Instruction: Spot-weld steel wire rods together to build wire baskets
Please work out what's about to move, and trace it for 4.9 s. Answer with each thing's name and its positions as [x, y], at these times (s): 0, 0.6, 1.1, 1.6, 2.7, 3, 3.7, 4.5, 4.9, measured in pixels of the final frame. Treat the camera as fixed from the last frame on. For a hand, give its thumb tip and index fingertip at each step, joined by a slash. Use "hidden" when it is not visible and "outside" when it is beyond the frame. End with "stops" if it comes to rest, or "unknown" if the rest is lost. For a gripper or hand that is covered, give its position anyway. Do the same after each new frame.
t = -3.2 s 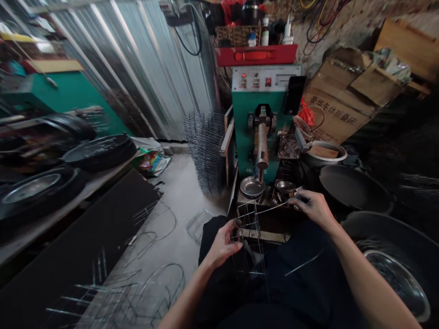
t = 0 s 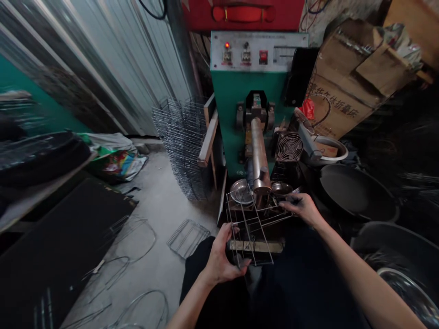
wire basket frame with arched handle: [250, 228] [250, 224] [250, 224] [254, 282] [258, 242] [254, 239] [251, 230] [252, 225] [252, 224]
U-shaped steel wire rod: [273, 211] [270, 207] [271, 207] [308, 235] [281, 218] [275, 215] [271, 211] [271, 209] [275, 208]
left hand: [244, 260]/[233, 223] [245, 252]/[235, 217] [245, 249]/[235, 215] [219, 255]/[217, 232] [255, 280]/[237, 227] [252, 282]/[232, 229] [251, 266]/[232, 219] [251, 262]/[232, 214] [251, 255]/[238, 214]
right hand: [279, 203]/[291, 209] [278, 200]/[291, 204] [278, 198]/[291, 203] [300, 226]/[295, 223] [291, 210]/[292, 216] [283, 207]/[292, 214] [276, 203]/[288, 207] [276, 199]/[288, 203] [286, 206]/[286, 207]

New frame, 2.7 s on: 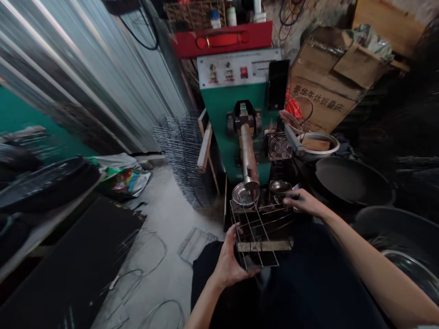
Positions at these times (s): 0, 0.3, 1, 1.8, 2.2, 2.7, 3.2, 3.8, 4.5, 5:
wire basket frame with arched handle: [257, 234] [253, 231] [250, 224] [251, 219] [250, 219] [252, 220] [251, 219] [248, 214] [247, 208] [266, 283]
U-shaped steel wire rod: [276, 210] [270, 208] [266, 205] [267, 203] [270, 202] [272, 200] [269, 202] [264, 199] [263, 195] [283, 196]
left hand: [257, 268]/[237, 223] [256, 271]/[233, 225] [253, 256]/[232, 217] [252, 253]/[232, 212] [252, 247]/[237, 211] [252, 248]/[237, 210] [253, 248]/[235, 210] [251, 240]/[234, 205] [251, 232]/[237, 200] [236, 289]/[231, 262]
right hand: [283, 201]/[286, 207] [275, 200]/[285, 205] [270, 197]/[282, 200] [270, 194]/[282, 196] [280, 199]/[280, 200] [283, 198]/[284, 201] [276, 196]/[284, 203] [268, 193]/[278, 198] [267, 189]/[277, 194] [314, 215]/[308, 206]

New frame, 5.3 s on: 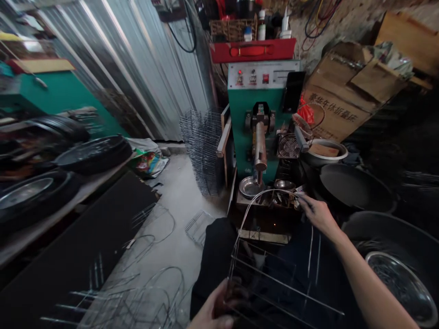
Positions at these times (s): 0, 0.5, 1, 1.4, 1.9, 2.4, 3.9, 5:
wire basket frame with arched handle: [274, 279] [271, 281] [267, 275] [273, 274] [274, 280] [276, 280] [266, 266] [274, 265]
U-shaped steel wire rod: [276, 191] [279, 199] [282, 200] [283, 199] [287, 203] [284, 198] [262, 188] [258, 187]
left hand: [230, 303]/[234, 281] [248, 213]/[251, 210] [246, 217]/[249, 203] [252, 203]/[252, 201] [254, 207]/[247, 199] [255, 203]/[253, 198] [247, 191]/[247, 196] [244, 189]/[246, 194]
right hand: [299, 201]/[293, 197] [301, 209]/[289, 207] [300, 215]/[290, 207] [308, 215]/[290, 204] [308, 238]/[292, 215] [299, 203]/[291, 198] [272, 190]/[271, 190] [269, 188]/[271, 192]

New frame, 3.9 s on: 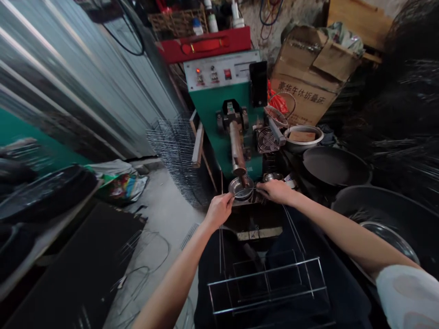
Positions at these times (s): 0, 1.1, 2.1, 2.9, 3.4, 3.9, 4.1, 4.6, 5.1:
wire basket frame with arched handle: [266, 274] [274, 271] [273, 283] [266, 271] [247, 223] [231, 219] [232, 218] [227, 220] [221, 217]
U-shaped steel wire rod: [248, 191] [244, 190] [249, 199] [300, 192] [276, 204] [259, 204] [257, 204] [249, 205] [240, 202]
short steel wire piece: hidden hidden hidden hidden hidden hidden [341, 206] [254, 195] [246, 195]
left hand: [233, 198]/[235, 203] [230, 197]/[233, 201] [229, 210]/[229, 205] [254, 282]/[239, 244] [250, 256]/[230, 223] [236, 249]/[218, 218] [233, 247]/[217, 216] [228, 249]/[212, 218] [224, 244]/[209, 216]
right hand: [259, 191]/[258, 190] [255, 189]/[258, 193] [268, 202]/[271, 205] [361, 230]/[364, 238] [365, 247]/[372, 251] [373, 243]/[386, 251] [339, 209]/[341, 211] [258, 199]/[254, 199] [253, 198]/[245, 197]

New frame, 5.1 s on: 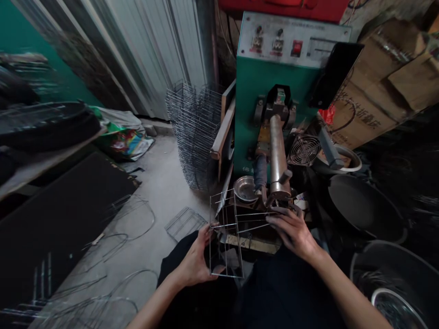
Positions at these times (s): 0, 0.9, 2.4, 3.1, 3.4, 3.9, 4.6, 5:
wire basket frame with arched handle: [228, 233] [228, 227] [228, 219] [208, 227] [221, 223] [219, 219] [210, 212] [206, 198]
U-shaped steel wire rod: [257, 221] [256, 215] [266, 214] [283, 199] [292, 216] [307, 204] [313, 189] [307, 177]
short steel wire piece: hidden hidden hidden hidden [366, 283] [272, 225] [269, 216] [267, 210]

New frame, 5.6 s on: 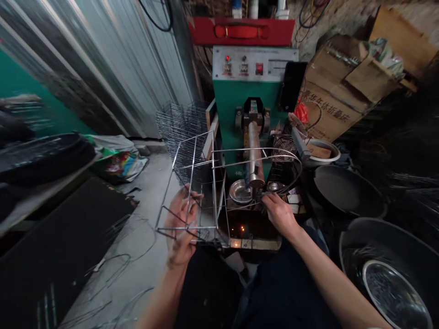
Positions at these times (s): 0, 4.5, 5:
rectangular wire rack: hidden [240, 250] [253, 246]
left hand: [197, 222]/[187, 188] [238, 261]/[226, 224] [245, 249]/[240, 220]

